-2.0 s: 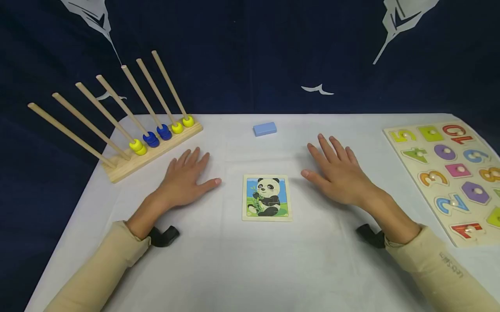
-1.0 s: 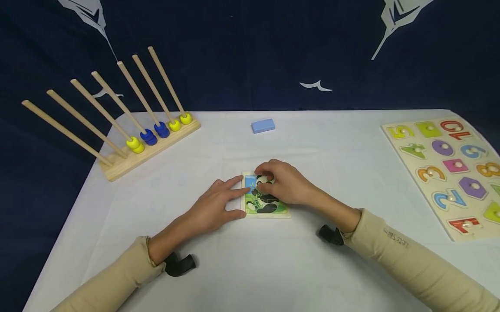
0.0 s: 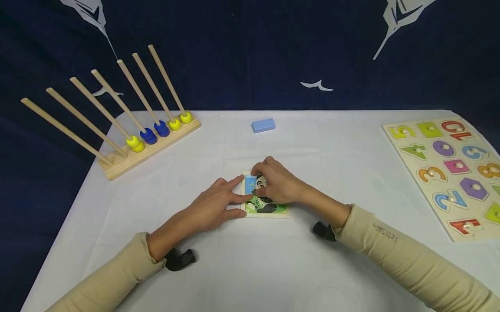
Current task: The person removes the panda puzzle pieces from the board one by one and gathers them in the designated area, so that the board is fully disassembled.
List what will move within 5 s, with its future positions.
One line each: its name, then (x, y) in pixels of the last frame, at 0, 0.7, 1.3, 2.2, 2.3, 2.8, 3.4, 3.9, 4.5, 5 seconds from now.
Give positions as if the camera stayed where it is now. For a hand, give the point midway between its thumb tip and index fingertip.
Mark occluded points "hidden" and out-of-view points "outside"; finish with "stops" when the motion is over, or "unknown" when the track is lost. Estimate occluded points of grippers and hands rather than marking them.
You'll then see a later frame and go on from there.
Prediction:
blue sky corner puzzle piece: (252, 181) (251, 181) (251, 180) (251, 179) (251, 179) (250, 178) (267, 175) (287, 175) (302, 176) (301, 177)
right hand: (259, 185) (259, 185) (260, 183) (260, 181) (260, 181) (260, 178) (275, 174) (294, 175) (311, 176) (310, 176)

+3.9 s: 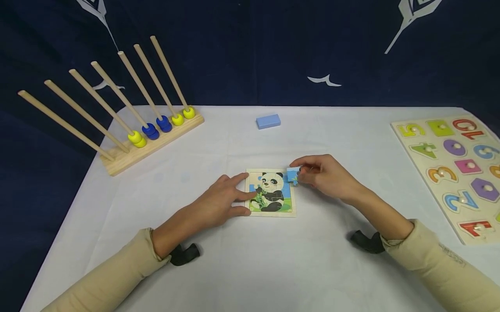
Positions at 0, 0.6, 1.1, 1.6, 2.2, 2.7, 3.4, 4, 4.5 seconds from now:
blue sky corner puzzle piece: (293, 174) (308, 175) stops
right hand: (300, 174) (317, 175) (316, 175) (314, 176) (308, 175) (279, 179) (269, 185) stops

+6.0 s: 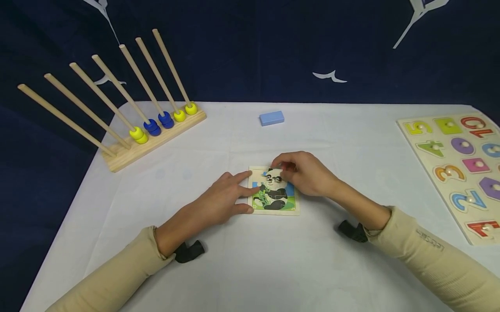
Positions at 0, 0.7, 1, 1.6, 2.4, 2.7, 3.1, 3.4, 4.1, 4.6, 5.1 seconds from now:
panda face puzzle piece: (273, 175) (306, 175) (323, 174) (334, 175) stops
right hand: (283, 172) (312, 173) (331, 172) (341, 175) (337, 175) (337, 175) (333, 169) (313, 171) (288, 183) (289, 186) (289, 187)

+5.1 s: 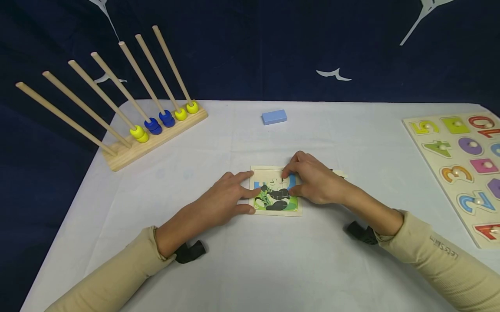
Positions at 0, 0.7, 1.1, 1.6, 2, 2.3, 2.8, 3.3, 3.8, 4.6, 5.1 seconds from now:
panda ear corner puzzle piece: (289, 179) (289, 176) (287, 176) (287, 175) (290, 172) (298, 170) (319, 167) (353, 171) (359, 176) stops
right hand: (292, 187) (290, 180) (290, 178) (290, 175) (295, 173) (303, 171) (323, 168) (358, 171) (366, 175) stops

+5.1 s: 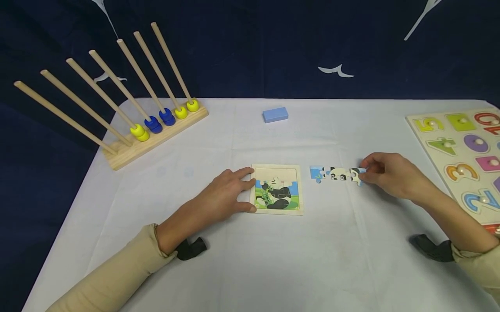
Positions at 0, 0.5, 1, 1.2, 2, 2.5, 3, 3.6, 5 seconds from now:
right hand: (366, 173) (364, 169) (360, 170) (355, 170) (293, 192) (272, 191) (273, 190) (271, 190) (276, 184)

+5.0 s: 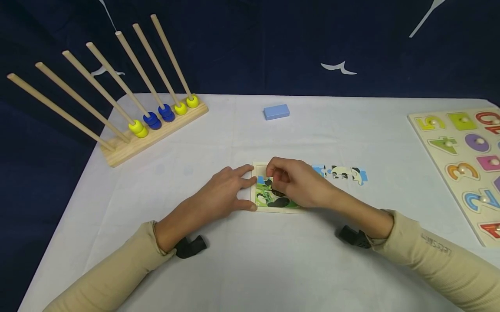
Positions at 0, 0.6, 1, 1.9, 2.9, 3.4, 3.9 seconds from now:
bamboo and sky edge puzzle piece: (265, 183) (282, 181) (301, 182) (320, 191) (320, 190) (317, 187) hidden
right hand: (278, 183) (295, 182) (313, 181) (334, 191) (332, 190) (311, 191) (284, 187)

